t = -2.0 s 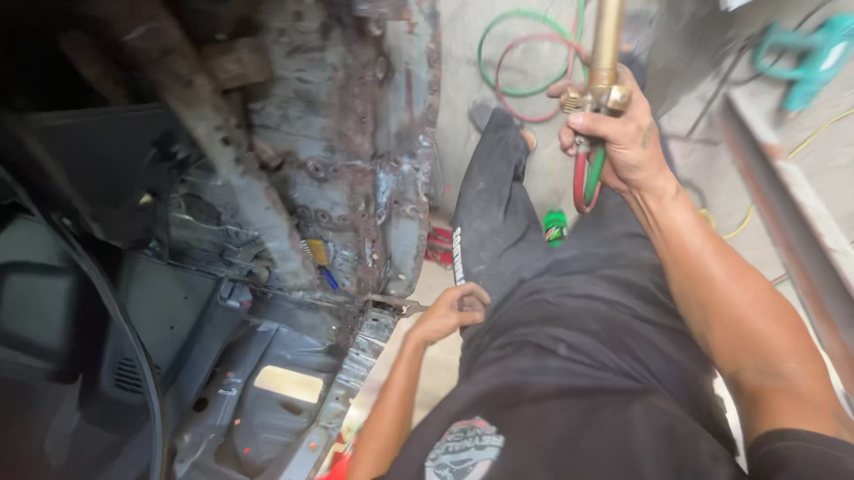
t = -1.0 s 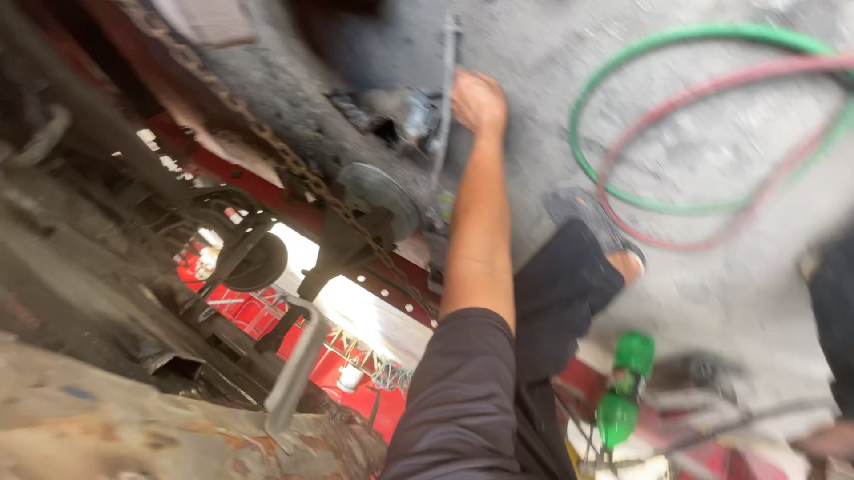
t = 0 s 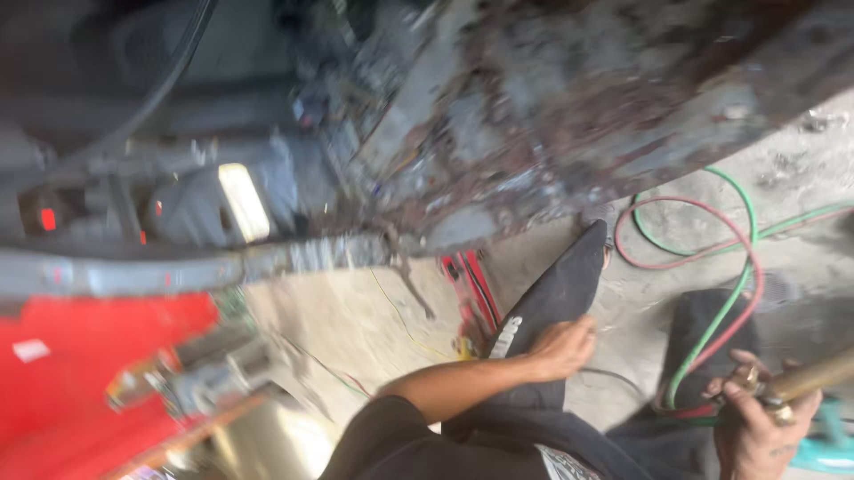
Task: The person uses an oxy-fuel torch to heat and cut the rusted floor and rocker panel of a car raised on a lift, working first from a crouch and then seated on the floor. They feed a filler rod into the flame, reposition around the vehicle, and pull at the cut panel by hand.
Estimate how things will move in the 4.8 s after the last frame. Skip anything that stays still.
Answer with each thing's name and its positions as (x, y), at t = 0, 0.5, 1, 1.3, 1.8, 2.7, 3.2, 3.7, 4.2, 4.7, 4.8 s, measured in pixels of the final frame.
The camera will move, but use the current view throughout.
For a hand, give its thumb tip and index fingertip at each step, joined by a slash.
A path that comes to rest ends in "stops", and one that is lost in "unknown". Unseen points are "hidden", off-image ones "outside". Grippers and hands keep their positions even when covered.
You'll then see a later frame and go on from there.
brass oxy-fuel torch: (817, 375) (597, 326) (462, 303) (421, 318) (395, 323) (288, 308) (297, 296) (327, 301) (345, 272) (372, 268) (379, 271)
thin metal filler rod: hidden (542, 354) (463, 372) (404, 382) (405, 357) (352, 327) (363, 336) (372, 284) (380, 242) (387, 217) (389, 212)
left hand: (591, 335)/(589, 328) (514, 371)/(511, 363) (466, 402)/(465, 400) (415, 416)/(416, 416) (406, 383)/(405, 383) (352, 348)/(358, 345) (357, 347)/(361, 348) (348, 350)/(350, 353) (375, 258)/(377, 259) (386, 226)/(390, 226) (389, 226)/(393, 226)
right hand: (737, 394)/(787, 371) (576, 430)/(595, 380) (502, 387)/(485, 344) (458, 388)/(448, 353) (409, 383)/(412, 354) (289, 352)/(295, 316) (292, 340)/(303, 308) (317, 341)/(332, 317) (353, 303)/(351, 284) (389, 303)/(383, 293) (393, 307)/(389, 297)

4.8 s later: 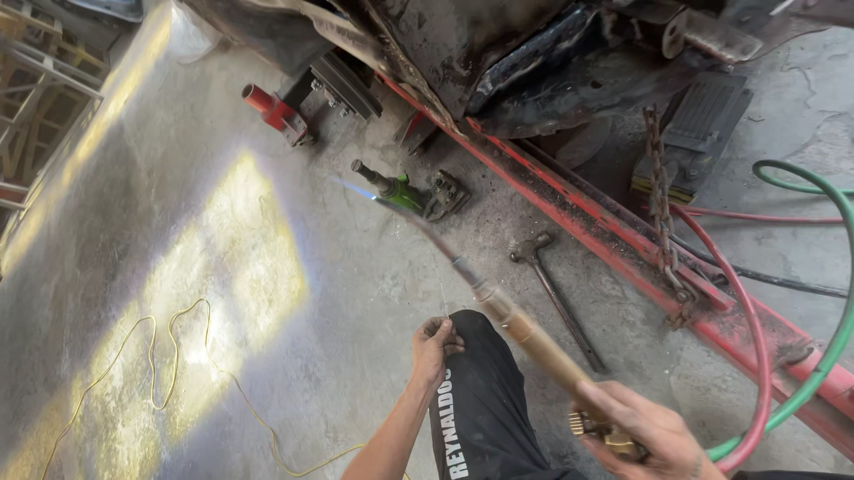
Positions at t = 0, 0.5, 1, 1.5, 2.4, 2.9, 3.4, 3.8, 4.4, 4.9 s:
brass oxy-fuel torch: (520, 328) (621, 245) (597, 213) (593, 212) (590, 204) (584, 206) (580, 207) (577, 205) stops
thin metal filler rod: (444, 293) (443, 258) (440, 191) (441, 161) (454, 133) (453, 133) stops
left hand: (449, 320)/(452, 323) (459, 298)/(462, 297) (405, 244)/(404, 245) (414, 213)/(406, 218) (423, 191)/(412, 201) (424, 187)/(414, 196) (426, 188)/(415, 202) (422, 196)/(413, 208) (415, 199)/(407, 210) (418, 191)/(408, 203)
right hand: (587, 443)/(586, 382) (649, 380)/(667, 309) (625, 336)/(632, 254) (622, 331)/(629, 252) (622, 333)/(632, 252) (617, 333)/(627, 256) (617, 326)/(623, 255) (615, 327)/(618, 258) (615, 325)/(615, 254) (607, 319)/(612, 257)

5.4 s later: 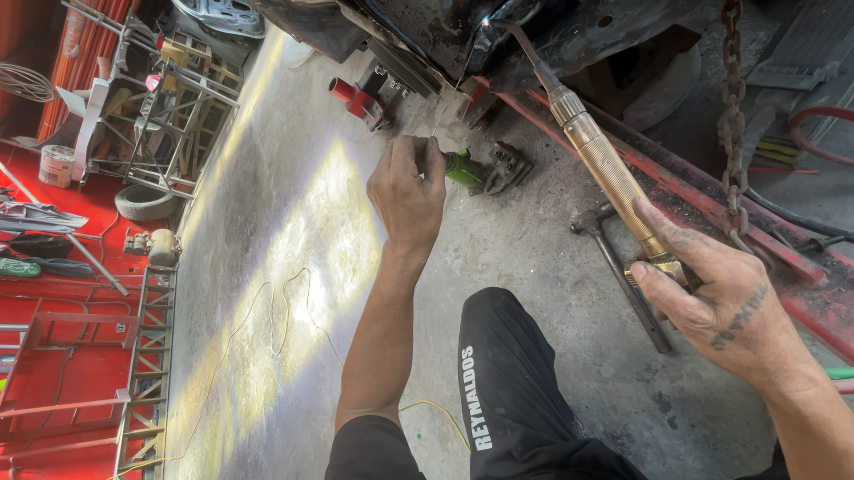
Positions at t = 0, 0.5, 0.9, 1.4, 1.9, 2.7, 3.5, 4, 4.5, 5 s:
right hand: (634, 276)/(643, 202) (636, 275)/(649, 207) (629, 288)/(650, 221) (634, 284)/(648, 205) (635, 284)/(648, 197) (636, 284)/(651, 201) (634, 284)/(649, 201) (638, 288)/(657, 211) (633, 277)/(647, 208) (640, 281)/(646, 206)

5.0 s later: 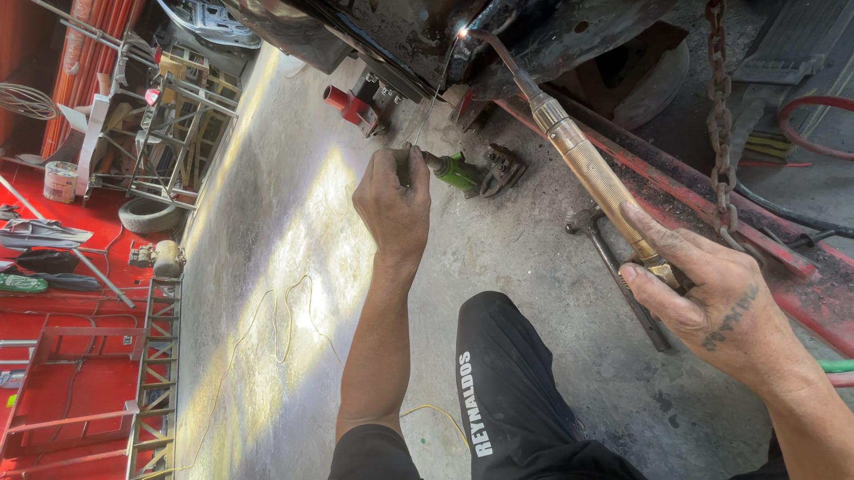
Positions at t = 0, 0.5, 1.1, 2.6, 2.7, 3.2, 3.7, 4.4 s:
left hand: (419, 150)/(411, 165) (422, 152)/(415, 165) (423, 151)/(415, 166) (430, 145)/(422, 160) stops
right hand: (624, 279)/(628, 205) (621, 277)/(631, 207) (619, 283)/(635, 214) (625, 278)/(639, 202) (624, 279)/(636, 202) (627, 277)/(639, 200) (628, 270)/(651, 210) (640, 271)/(645, 198)

